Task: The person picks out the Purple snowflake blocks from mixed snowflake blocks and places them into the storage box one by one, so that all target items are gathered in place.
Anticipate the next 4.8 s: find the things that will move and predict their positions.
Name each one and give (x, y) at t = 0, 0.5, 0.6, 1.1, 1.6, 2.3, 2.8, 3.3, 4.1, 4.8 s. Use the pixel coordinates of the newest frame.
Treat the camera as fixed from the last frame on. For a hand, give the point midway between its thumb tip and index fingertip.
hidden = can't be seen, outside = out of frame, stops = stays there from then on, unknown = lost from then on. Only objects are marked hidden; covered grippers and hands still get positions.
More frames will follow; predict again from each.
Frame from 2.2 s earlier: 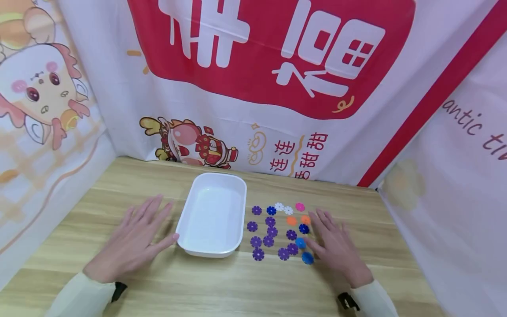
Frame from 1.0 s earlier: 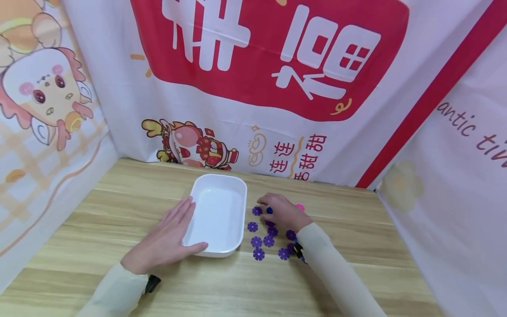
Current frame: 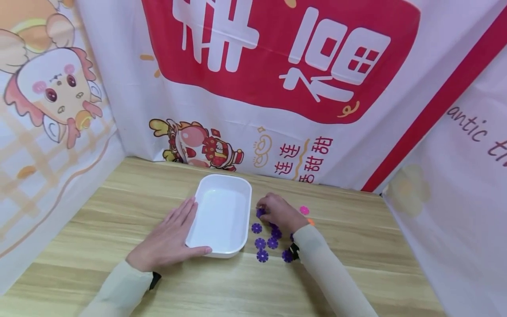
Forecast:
purple snowflake block: (261, 212) (260, 213) (259, 212) (256, 203) (229, 210) (203, 230) (200, 238) stops
right hand: (254, 212) (257, 212) (257, 211) (252, 202) (224, 208) (199, 226) (197, 233) (199, 228) (249, 215) (252, 226)

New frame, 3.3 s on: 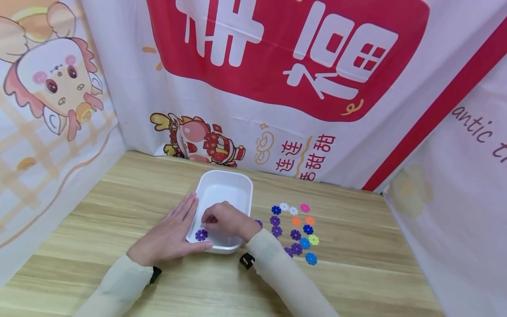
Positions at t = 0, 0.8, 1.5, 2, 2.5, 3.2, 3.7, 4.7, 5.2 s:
purple snowflake block: (259, 223) (259, 223) (257, 224) (257, 224) (259, 224) (251, 202) (221, 201) (207, 216) (204, 221)
right hand: (200, 224) (251, 212) (252, 223) (250, 223) (255, 222) (246, 201) (217, 199) (203, 211) (200, 215)

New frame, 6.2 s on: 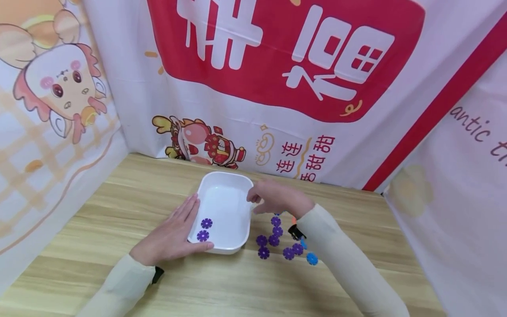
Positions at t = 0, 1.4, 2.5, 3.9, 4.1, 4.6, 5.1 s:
purple snowflake block: (261, 240) (260, 239) (260, 239) (264, 214) (258, 209) (236, 207) (219, 207)
right hand: (247, 209) (255, 239) (253, 239) (260, 214) (254, 208) (231, 205) (213, 205)

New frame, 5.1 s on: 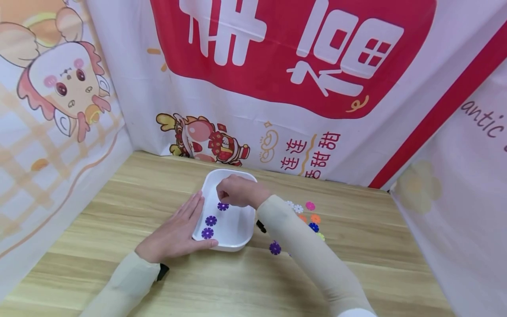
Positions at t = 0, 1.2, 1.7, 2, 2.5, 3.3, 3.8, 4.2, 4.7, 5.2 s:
purple snowflake block: (223, 205) (213, 210) stops
purple snowflake block: (275, 248) (275, 248) (275, 248) (275, 248) (275, 248) (275, 248) (273, 249) (273, 248) (271, 247) (277, 238)
right hand: (217, 203) (211, 204) (221, 194) (239, 190) (267, 212) (270, 249) (268, 249) (267, 247) (266, 247) (274, 234)

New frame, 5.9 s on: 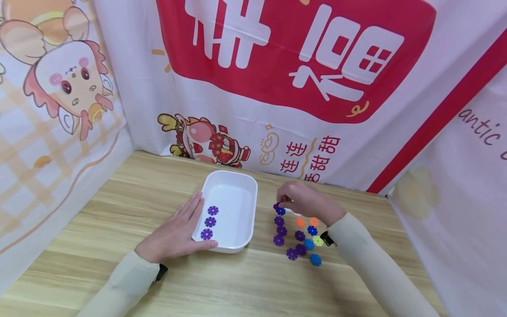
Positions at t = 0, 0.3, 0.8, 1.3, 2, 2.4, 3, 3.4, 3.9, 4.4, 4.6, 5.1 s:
purple snowflake block: (278, 206) (268, 198) (246, 194) (229, 184) (222, 187) (219, 197) stops
right hand: (275, 207) (265, 198) (242, 193) (224, 183) (220, 184) (217, 193) (218, 196) (221, 190) (255, 202) (274, 236) (276, 240) (274, 241)

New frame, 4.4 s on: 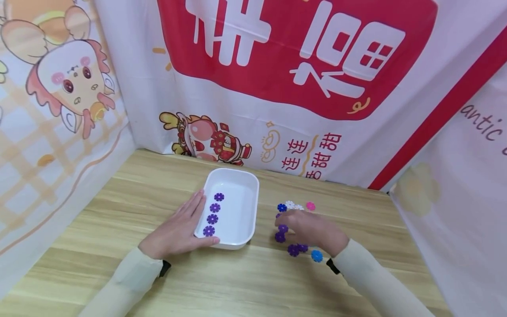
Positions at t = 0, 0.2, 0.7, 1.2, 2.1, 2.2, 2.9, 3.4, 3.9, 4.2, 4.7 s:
purple snowflake block: (280, 237) (280, 237) (280, 236) (279, 236) (277, 226) (278, 220) (262, 193) (237, 184) (230, 181) (229, 186) (227, 189)
right hand: (276, 233) (277, 237) (276, 238) (273, 238) (273, 224) (274, 219) (257, 191) (234, 183) (229, 179) (230, 185) (232, 187)

